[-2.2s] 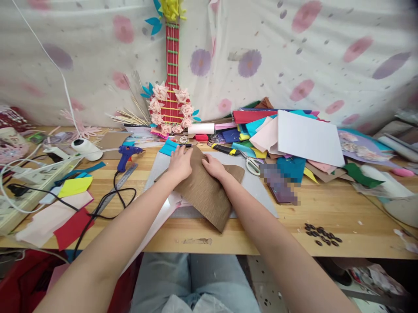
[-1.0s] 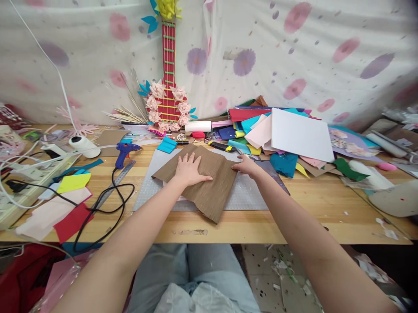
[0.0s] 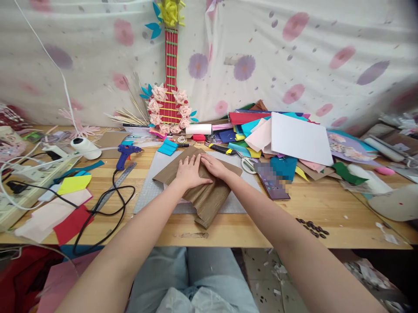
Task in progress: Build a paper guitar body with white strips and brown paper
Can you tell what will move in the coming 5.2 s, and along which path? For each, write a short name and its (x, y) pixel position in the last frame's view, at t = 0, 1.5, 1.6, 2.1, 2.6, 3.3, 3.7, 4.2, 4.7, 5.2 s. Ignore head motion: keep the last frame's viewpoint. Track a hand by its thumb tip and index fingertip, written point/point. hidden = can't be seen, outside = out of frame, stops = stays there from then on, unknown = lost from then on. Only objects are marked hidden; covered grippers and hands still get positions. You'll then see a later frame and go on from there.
brown paper sheet: (201, 184) (197, 176) (196, 176) (198, 175) (204, 174) (205, 174) (206, 174) (207, 178) stops
white paper guitar frame: (166, 187) (168, 169) stops
left hand: (213, 181)/(199, 155) (165, 175)/(171, 155) (164, 175)/(169, 154) (176, 154)/(179, 145) (203, 172)/(197, 158) (206, 181)/(198, 158) (206, 185)/(198, 158) (206, 186)/(197, 157) unknown
right hand: (202, 159)/(196, 156) (199, 154)/(204, 151) (198, 154)/(203, 150) (199, 154)/(205, 150) (221, 155)/(225, 150) (234, 170)/(231, 161) (234, 179)/(236, 174) (232, 159)/(231, 159) (227, 159)/(225, 157) (235, 198)/(222, 188)

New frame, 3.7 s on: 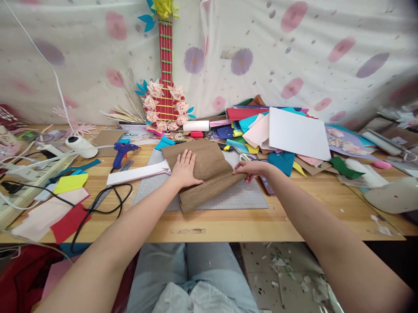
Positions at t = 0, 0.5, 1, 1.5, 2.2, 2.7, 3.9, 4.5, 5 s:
brown paper sheet: (203, 171) (205, 175) (203, 175) (202, 175) (198, 166) (194, 162) (196, 163) stops
right hand: (231, 176)/(234, 171) (229, 155)/(228, 155) (224, 155)/(223, 154) (232, 194)/(220, 185) (220, 175)/(214, 174) (217, 175)/(213, 173) (231, 164)/(236, 156) (230, 164)/(238, 159) (228, 170)/(232, 167)

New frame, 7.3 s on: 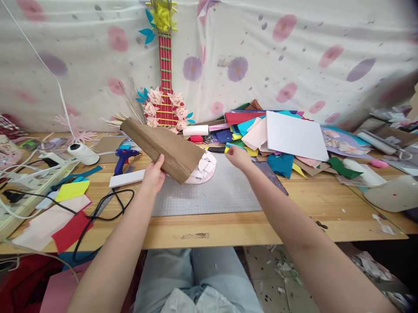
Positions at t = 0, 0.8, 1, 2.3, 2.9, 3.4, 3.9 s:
brown paper sheet: (165, 150) (163, 156) (164, 157) (160, 160) (160, 158) (166, 159) (173, 160)
white-handled scissors: (245, 159) (246, 155) (243, 141) (209, 173) (209, 173) (205, 172) (208, 170)
left hand: (164, 154)/(165, 152) (155, 155)/(156, 155) (157, 156)/(158, 157) (153, 159)/(153, 160) (155, 158)/(157, 158) (161, 159)/(162, 160) (170, 161)/(170, 162)
right hand: (226, 155)/(226, 153) (245, 155)/(243, 153) (240, 146)/(236, 145) (222, 160)/(210, 186) (220, 160)/(209, 185) (214, 166)/(206, 183) (220, 158)/(212, 181)

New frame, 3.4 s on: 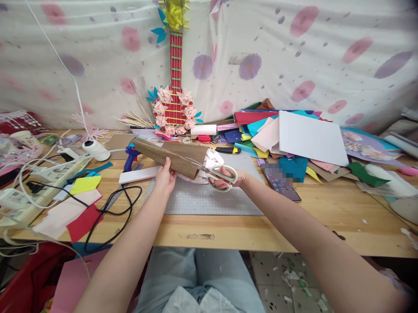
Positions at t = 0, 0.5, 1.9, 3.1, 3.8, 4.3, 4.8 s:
brown paper sheet: (174, 157) (180, 159) (185, 159) (189, 161) (197, 164) (203, 167) (205, 170)
white-handled scissors: (213, 172) (216, 170) (215, 169) (217, 166) (210, 166) (207, 162) (204, 160)
left hand: (168, 157)/(170, 158) (177, 159)/(178, 160) (184, 160)/(184, 161) (187, 162)/(187, 164) (199, 165)/(197, 167) (201, 166)/(200, 168) (206, 170)/(203, 172)
right hand: (222, 167)/(213, 183) (229, 158)/(220, 181) (219, 161)/(215, 180) (220, 166)/(221, 180) (214, 166)/(216, 173) (207, 161)/(212, 169) (202, 160)/(209, 168)

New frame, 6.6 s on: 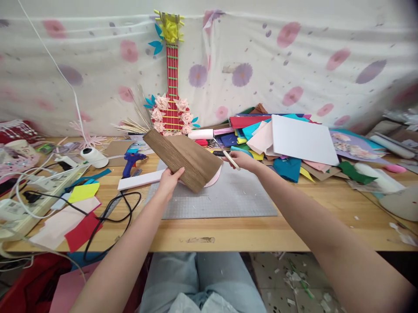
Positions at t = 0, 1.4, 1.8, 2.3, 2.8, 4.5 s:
brown paper sheet: (184, 160) (167, 165) (172, 170) (178, 176) (169, 169) hidden
folded brown paper offcut: hidden hidden (181, 161) (183, 151) (268, 118) (261, 138)
white-handled scissors: (227, 156) (238, 179) stops
left hand: (186, 167)/(183, 166) (172, 163)/(171, 160) (181, 164)/(179, 161) (179, 153)/(182, 154) (156, 139)/(157, 141) (156, 187)/(159, 171)
right hand: (219, 159)/(228, 162) (186, 165)/(184, 159) (189, 162)/(191, 157) (201, 162)/(207, 158) (255, 126)/(259, 122) unknown

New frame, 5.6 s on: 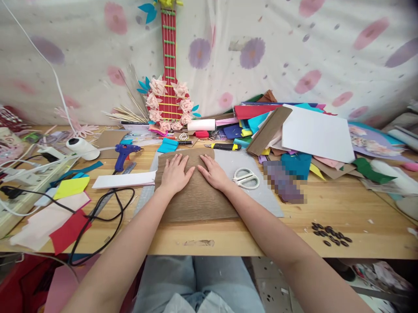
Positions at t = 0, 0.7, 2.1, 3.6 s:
blue hot glue gun: (124, 152) (124, 152) (87, 127) (225, 128)
left hand: (193, 167)/(187, 156) (192, 167)/(187, 157) (69, 136)/(64, 128) (102, 148)/(98, 147)
right hand: (197, 166)/(200, 156) (199, 166)/(201, 157) (192, 182)/(194, 162) (210, 133)/(208, 137)

